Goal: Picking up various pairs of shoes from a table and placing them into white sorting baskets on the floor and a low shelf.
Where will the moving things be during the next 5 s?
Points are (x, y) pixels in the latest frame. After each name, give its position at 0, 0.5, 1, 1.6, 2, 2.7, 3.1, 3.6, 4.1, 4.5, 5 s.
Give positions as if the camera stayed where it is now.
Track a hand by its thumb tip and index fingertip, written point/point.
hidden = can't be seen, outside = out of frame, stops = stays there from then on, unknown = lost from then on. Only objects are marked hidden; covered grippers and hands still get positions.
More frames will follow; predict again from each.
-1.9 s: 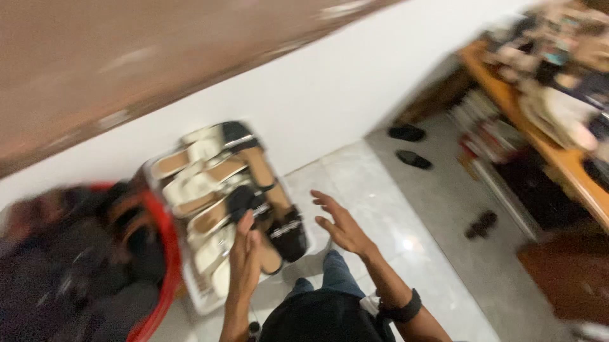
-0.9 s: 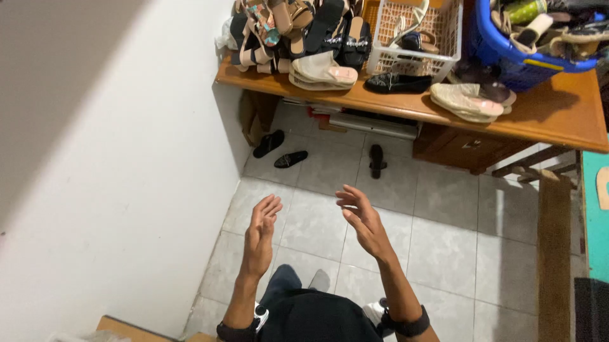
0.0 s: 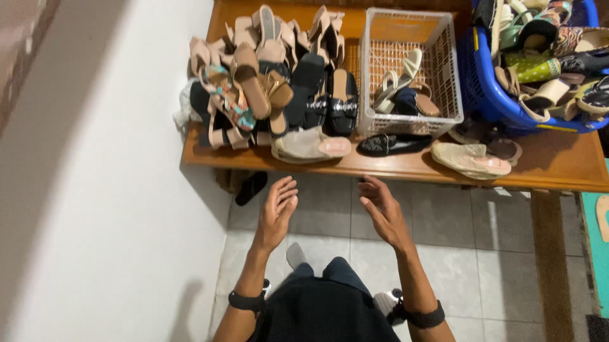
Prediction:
black slide sandal with rhinestone strap: (342, 101) (342, 101) (342, 101) (327, 127) (334, 132) (305, 273) outside outside outside outside outside
left hand: (294, 199)/(290, 179) (299, 149)/(295, 134) (314, 139)/(308, 134) (312, 141)/(306, 140) (326, 149)/(308, 137) outside/(301, 336) outside outside outside outside outside
right hand: (362, 199)/(365, 177) (342, 141)/(344, 125) (320, 137)/(322, 125) (324, 129)/(321, 124) (333, 121)/(331, 122) (296, 234)/(283, 225) outside outside outside outside outside

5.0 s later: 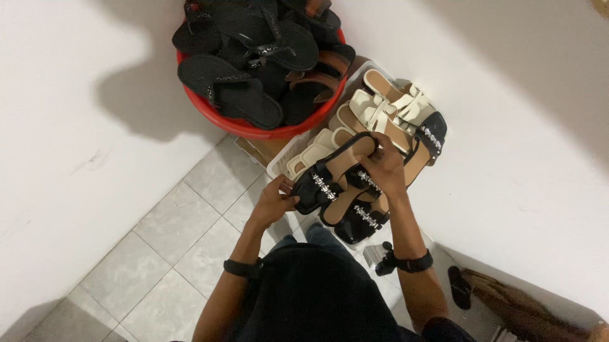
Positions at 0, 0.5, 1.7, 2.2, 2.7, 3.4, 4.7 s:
left hand: (299, 198)/(295, 187) (303, 193)/(296, 182) (305, 187)/(296, 173) (360, 215)/(360, 198) outside/(472, 331) outside outside
right hand: (358, 155)/(372, 133) (347, 154)/(361, 132) (368, 161)/(379, 144) (431, 239)/(449, 221) outside outside outside

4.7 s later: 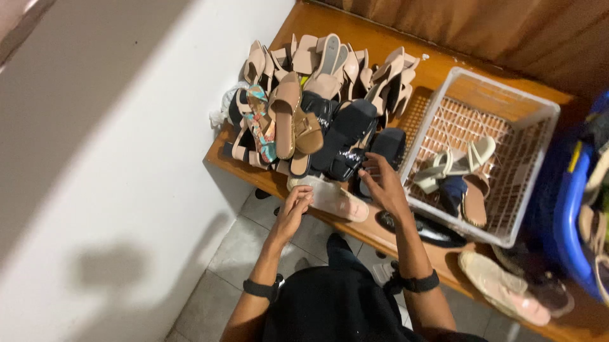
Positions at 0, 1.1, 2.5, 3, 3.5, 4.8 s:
black slide sandal with rhinestone strap: (344, 136) (337, 133) outside outside outside outside
left hand: (307, 194)/(313, 188) (325, 165)/(318, 162) outside outside outside outside
right hand: (361, 170)/(368, 153) (359, 121)/(365, 126) outside outside outside outside

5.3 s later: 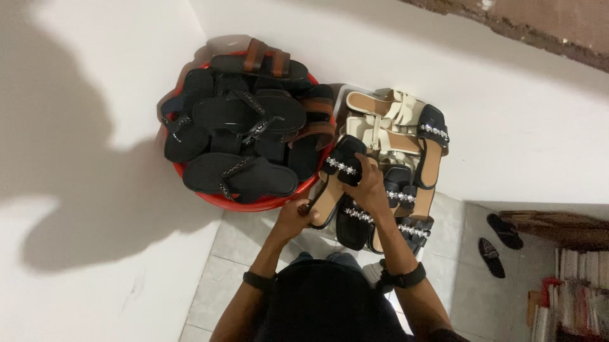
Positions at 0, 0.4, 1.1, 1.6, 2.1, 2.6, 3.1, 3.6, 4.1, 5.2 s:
left hand: (319, 214)/(316, 209) (320, 216)/(312, 212) (318, 216)/(309, 215) (329, 229)/(318, 212) (397, 251)/(393, 228) outside outside outside outside outside
right hand: (343, 185)/(359, 152) (340, 189)/(357, 159) (344, 197)/(361, 161) (375, 204)/(402, 177) (482, 274)/(497, 254) outside outside outside outside outside

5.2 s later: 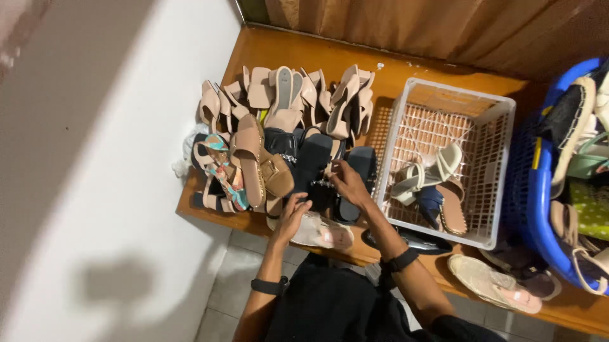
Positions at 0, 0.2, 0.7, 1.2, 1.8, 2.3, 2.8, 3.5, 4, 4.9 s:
black slide sandal with rhinestone strap: (311, 167) (311, 167) (319, 163) (336, 155) (337, 229) (327, 318) outside outside outside outside
left hand: (309, 202)/(307, 195) (313, 197)/(309, 190) (319, 198)/(311, 187) (313, 194)/(313, 196) (338, 259)/(326, 226) outside outside outside outside outside
right hand: (329, 173)/(335, 161) (326, 161)/(334, 152) (331, 143)/(336, 150) (359, 138)/(366, 141) (388, 279)/(384, 265) (319, 284)/(306, 263) outside outside outside outside

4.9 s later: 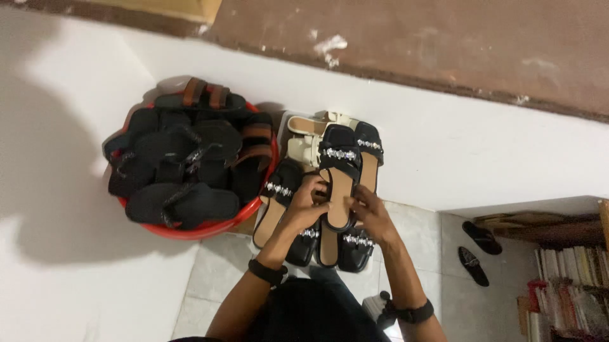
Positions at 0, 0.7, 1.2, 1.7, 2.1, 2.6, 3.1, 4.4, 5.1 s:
black slide sandal with rhinestone strap: (339, 177) (341, 149) (337, 150) (337, 143) (338, 145) (338, 145) (338, 145) hidden hidden
left hand: (331, 204)/(326, 179) (347, 184)/(337, 164) (348, 186)/(336, 166) (340, 195)/(330, 171) (341, 196)/(334, 171) (383, 232)/(382, 209) outside/(551, 331) outside outside
right hand: (347, 198)/(346, 188) (349, 172)/(355, 154) (342, 171)/(346, 156) (347, 179)/(347, 164) (359, 188)/(362, 167) (443, 253)/(448, 231) outside outside outside

